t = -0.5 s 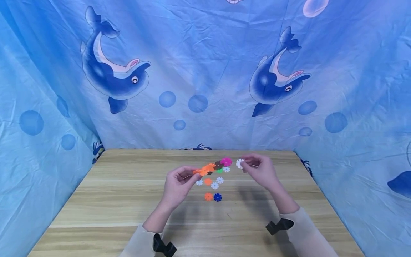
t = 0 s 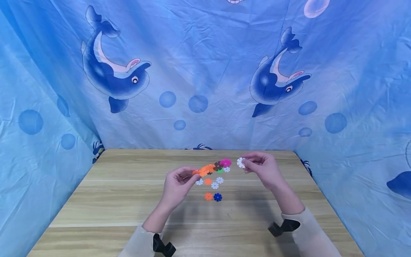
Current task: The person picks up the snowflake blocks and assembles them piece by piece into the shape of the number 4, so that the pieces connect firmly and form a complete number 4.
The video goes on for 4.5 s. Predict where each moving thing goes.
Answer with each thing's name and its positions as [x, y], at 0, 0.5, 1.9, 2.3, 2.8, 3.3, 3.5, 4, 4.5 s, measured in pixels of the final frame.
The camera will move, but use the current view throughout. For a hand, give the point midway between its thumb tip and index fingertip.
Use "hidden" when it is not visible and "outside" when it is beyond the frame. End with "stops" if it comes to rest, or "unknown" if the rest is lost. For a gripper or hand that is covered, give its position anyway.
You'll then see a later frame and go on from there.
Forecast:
multicolored snowflake block assembly: [210, 168] [212, 171] [215, 176] [216, 175] [215, 173] [213, 173] [213, 174] [213, 177] [212, 173]
white snowflake block: [241, 163] [239, 165] [239, 173] [239, 174] [237, 173] stops
left hand: [196, 176] [197, 176] [200, 179] [201, 178] [200, 177] [208, 176] [213, 177] [213, 179] [212, 175]
right hand: [239, 161] [236, 164] [235, 171] [236, 172] [234, 172] [231, 169] stops

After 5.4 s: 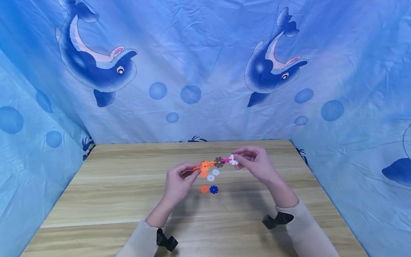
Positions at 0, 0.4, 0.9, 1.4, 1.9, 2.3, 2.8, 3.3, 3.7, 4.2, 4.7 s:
blue snowflake block: [214, 189] [214, 189] [214, 189] [213, 189] [215, 187] [218, 185] [228, 171] [238, 153] [240, 150] [243, 152] [243, 153]
right hand: [230, 156] [232, 157] [217, 179] [210, 188] [210, 191] [212, 187] [225, 172] [234, 153] [238, 148] [240, 150] [240, 153]

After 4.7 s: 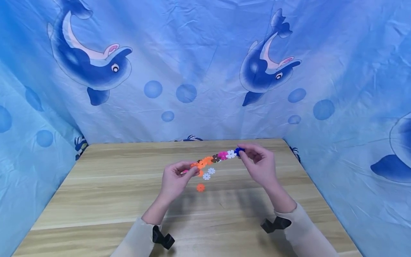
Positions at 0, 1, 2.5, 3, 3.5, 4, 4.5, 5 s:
white snowflake block: [231, 154] [230, 155] [225, 159] [225, 160] [228, 155] [234, 151] [234, 150] [228, 143]
blue snowflake block: [240, 151] [238, 152] [233, 156] [232, 157] [236, 151] [241, 147] [242, 145] [236, 138]
left hand: [193, 168] [194, 170] [205, 167] [204, 167] [205, 168] [198, 170] [199, 171] [195, 168]
right hand: [237, 151] [235, 151] [230, 156] [229, 156] [232, 151] [238, 146] stops

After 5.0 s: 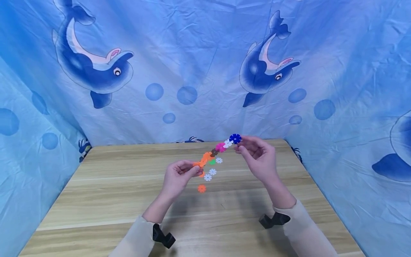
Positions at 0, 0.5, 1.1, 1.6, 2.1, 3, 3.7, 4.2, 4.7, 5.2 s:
multicolored snowflake block assembly: [207, 157] [204, 153] [200, 152] [198, 152] [198, 152] [204, 150] [209, 153] [211, 155] [211, 159] [213, 160]
white snowflake block: [228, 143] [224, 138] [215, 133] [210, 132] [210, 132] [220, 131] [227, 136] [230, 139] [232, 144] [235, 146]
blue snowflake block: [235, 138] [231, 133] [221, 126] [214, 125] [214, 125] [225, 125] [233, 130] [237, 134] [239, 139] [242, 141]
orange snowflake block: [202, 188] [202, 188] [202, 188] [203, 189] [207, 192] [215, 161] [210, 162] [210, 164] [210, 166] [210, 167]
right hand: [237, 143] [220, 158] [202, 184] [197, 194] [200, 195] [211, 163] [210, 167] [209, 169] [209, 171] [209, 174]

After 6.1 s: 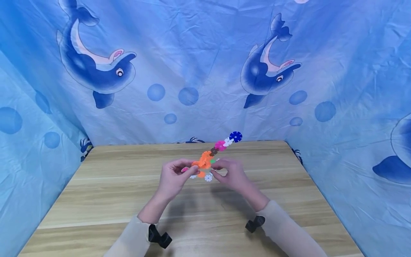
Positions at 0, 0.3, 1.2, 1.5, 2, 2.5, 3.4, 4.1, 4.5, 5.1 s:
multicolored snowflake block assembly: [207, 156] [208, 157] [211, 158] [214, 159] [217, 158] [215, 158] stops
white snowflake block: [228, 141] [229, 142] [233, 144] [236, 145] [238, 145] [236, 145] [234, 143] [234, 143] [235, 144] [233, 146]
blue snowflake block: [236, 136] [236, 137] [240, 140] [243, 140] [245, 141] [243, 140] [241, 139] [240, 138] [242, 139] [241, 142]
orange snowflake block: [207, 165] [208, 165] [210, 167] [214, 167] [216, 167] [214, 167] stops
white snowflake block: [209, 178] [208, 177] [211, 189] [213, 188] [218, 185] [225, 174] [224, 163] [221, 165] stops
left hand: [194, 166] [195, 167] [198, 169] [201, 169] [203, 169] [201, 168] stops
right hand: [206, 172] [203, 178] [204, 192] [206, 193] [212, 189] [220, 175] [221, 164] [216, 165] stops

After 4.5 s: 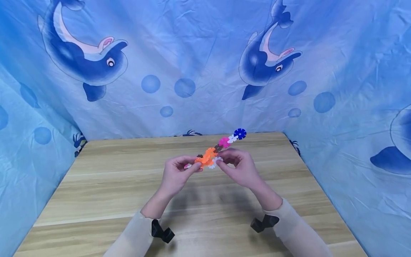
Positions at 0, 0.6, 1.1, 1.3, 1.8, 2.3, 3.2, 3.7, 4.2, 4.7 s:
white snowflake block: [232, 138] [231, 141] [233, 142] [234, 143] [234, 142] [232, 140] [225, 135] [225, 137] [227, 139] [227, 141]
white snowflake block: [212, 166] [212, 166] [212, 166] [212, 166] [212, 166] [212, 166] [212, 166] [211, 168] [212, 173] [213, 178]
left hand: [197, 163] [196, 164] [197, 165] [198, 166] [199, 166] [196, 163] [189, 161] [188, 161] [189, 163] [190, 165]
right hand: [213, 162] [212, 163] [213, 164] [213, 165] [213, 164] [212, 161] [209, 168] [204, 173] [206, 178] [209, 180]

